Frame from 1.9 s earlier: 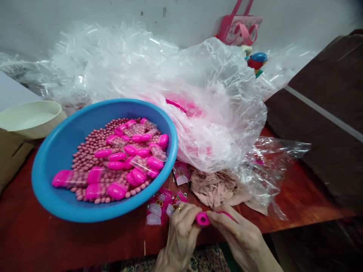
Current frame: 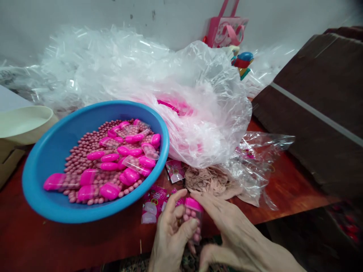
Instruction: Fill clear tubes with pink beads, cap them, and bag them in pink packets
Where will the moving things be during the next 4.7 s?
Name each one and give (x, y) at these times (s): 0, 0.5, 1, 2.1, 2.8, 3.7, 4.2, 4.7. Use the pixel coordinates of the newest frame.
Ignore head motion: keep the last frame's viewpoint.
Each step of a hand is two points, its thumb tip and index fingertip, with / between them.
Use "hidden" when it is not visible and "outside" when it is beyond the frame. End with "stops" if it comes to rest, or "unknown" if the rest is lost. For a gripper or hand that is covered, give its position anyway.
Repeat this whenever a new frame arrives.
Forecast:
bead tube with pink flip cap: (192, 220) (201, 237) (195, 214) (194, 222) (194, 218) hidden hidden (114, 183)
left hand: (197, 215)/(187, 193) (203, 232)/(199, 217) (197, 216)/(192, 203) (192, 208)/(195, 208) (200, 218)/(197, 203) unknown
right hand: (202, 257)/(195, 197) (201, 244)/(197, 220) (209, 212)/(210, 189) (191, 231)/(192, 220) (197, 188)/(180, 192) unknown

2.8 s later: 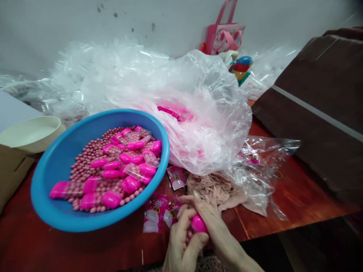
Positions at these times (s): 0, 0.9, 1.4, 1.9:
bead tube with pink flip cap: (196, 228) hidden hidden (115, 193)

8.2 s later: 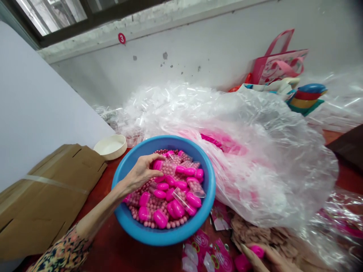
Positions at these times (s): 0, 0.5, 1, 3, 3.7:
left hand: (163, 171)/(166, 161) (176, 193)/(181, 195) unknown

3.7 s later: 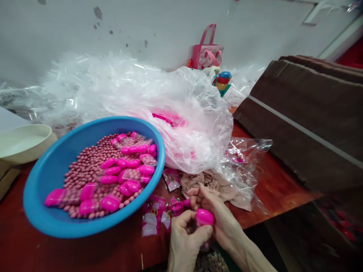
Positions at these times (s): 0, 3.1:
left hand: (210, 226)/(206, 228) (219, 196)/(212, 183)
right hand: (200, 184)/(191, 194) (230, 180)/(220, 187)

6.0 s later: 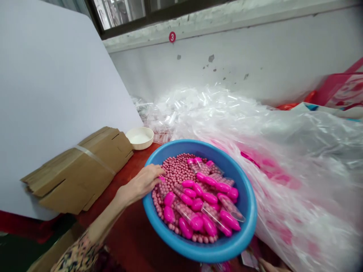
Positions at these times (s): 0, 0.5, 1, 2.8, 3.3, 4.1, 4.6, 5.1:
left hand: (163, 179)/(166, 182) (163, 188)/(169, 193) (165, 199)/(172, 198) outside outside outside outside/(231, 271) outside

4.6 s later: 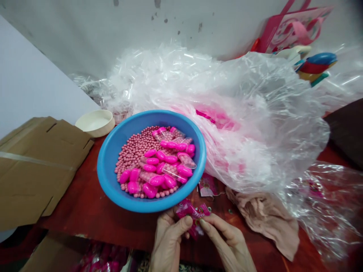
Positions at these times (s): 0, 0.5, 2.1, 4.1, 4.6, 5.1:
pink printed packet: (191, 212) (190, 216) (131, 209) (142, 191) (152, 185) (153, 190)
left hand: (192, 214)/(188, 207) (191, 210)/(188, 209) (124, 205)/(120, 201) (139, 192)/(136, 186) (144, 190)/(134, 181) (144, 192)/(135, 182)
right hand: (200, 224)/(197, 229) (207, 222)/(201, 216) (188, 166)/(171, 156) unknown

